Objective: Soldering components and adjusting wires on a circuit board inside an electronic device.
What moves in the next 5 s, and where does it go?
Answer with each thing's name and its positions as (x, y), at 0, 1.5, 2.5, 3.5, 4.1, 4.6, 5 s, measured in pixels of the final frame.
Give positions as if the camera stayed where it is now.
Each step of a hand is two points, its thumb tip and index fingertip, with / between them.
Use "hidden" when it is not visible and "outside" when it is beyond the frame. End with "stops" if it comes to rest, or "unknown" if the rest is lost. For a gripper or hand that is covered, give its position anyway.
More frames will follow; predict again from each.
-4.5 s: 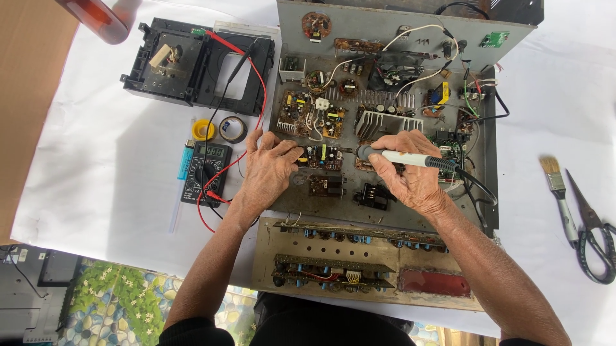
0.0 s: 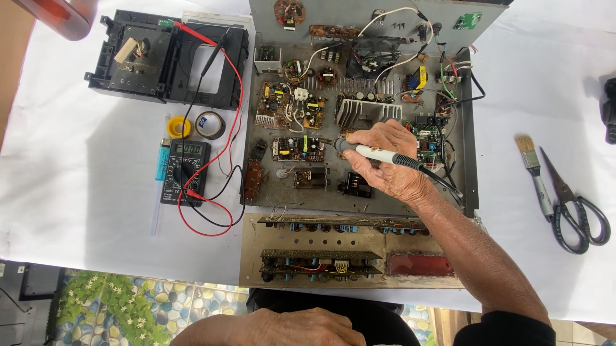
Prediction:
white and grey soldering iron: (371, 152) (365, 155) (357, 146) (364, 154) stops
right hand: (345, 149)/(351, 139) (339, 157)/(345, 148) (329, 157)/(333, 141) (331, 158)/(335, 142) (335, 155)/(339, 142) (329, 161)/(339, 148) (333, 162)/(341, 145)

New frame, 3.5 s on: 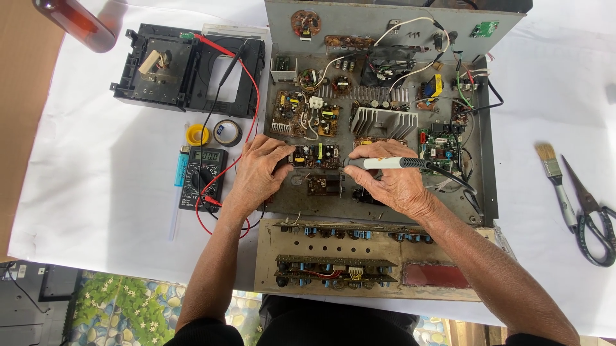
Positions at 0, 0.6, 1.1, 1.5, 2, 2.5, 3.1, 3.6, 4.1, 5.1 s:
right hand: (346, 168)/(350, 151) (350, 165)/(353, 151) (343, 170)/(354, 157) (347, 172)/(355, 155) (345, 170)/(351, 152) (344, 174)/(353, 155) (346, 172)/(363, 157) (346, 173)/(359, 153) (348, 169)/(359, 155) (345, 179)/(351, 153)

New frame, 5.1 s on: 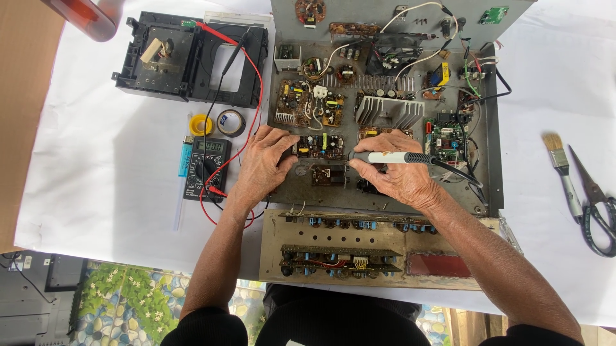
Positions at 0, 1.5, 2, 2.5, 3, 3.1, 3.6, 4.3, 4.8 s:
white and grey soldering iron: (383, 158) (379, 155) (329, 132) (347, 128) (358, 124) (357, 125) (353, 130) stops
right hand: (349, 169)/(356, 143) (347, 159)/(348, 143) (318, 147)/(326, 142) (324, 148)/(327, 139) (330, 143)/(332, 143) (327, 142)/(334, 144) (323, 149)/(328, 142) (324, 140)/(326, 136) (321, 146)/(326, 138)

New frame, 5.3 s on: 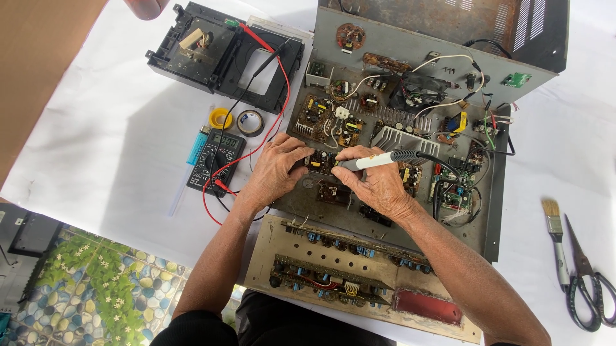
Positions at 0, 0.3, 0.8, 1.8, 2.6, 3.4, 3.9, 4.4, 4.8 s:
white and grey soldering iron: (371, 161) (375, 158) (374, 158) (379, 154) (383, 154) (384, 153) (394, 153) stops
right hand: (333, 166)/(342, 159) (339, 172)/(345, 154) (342, 160)/(346, 149) (336, 168)/(342, 151) (341, 160)/(348, 148) (340, 161)/(350, 148) (347, 155)/(355, 139) stops

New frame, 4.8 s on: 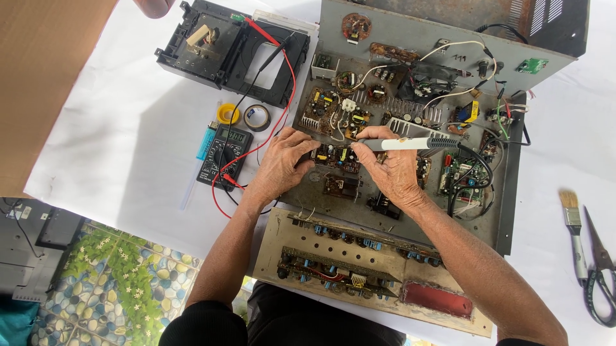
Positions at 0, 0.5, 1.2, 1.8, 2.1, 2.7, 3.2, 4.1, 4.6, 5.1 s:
white and grey soldering iron: (396, 144) (397, 149) (391, 151) (380, 161) (381, 161) (389, 156) (381, 160) (378, 163) stops
right hand: (355, 147)/(358, 133) (355, 151)/(361, 131) (342, 157)/(353, 137) (340, 165)/(346, 147) (341, 166)/(349, 148) (339, 174)/(347, 144) (334, 154)/(346, 138) (341, 155)/(350, 144) (342, 165)/(346, 146) (337, 165)/(343, 149)

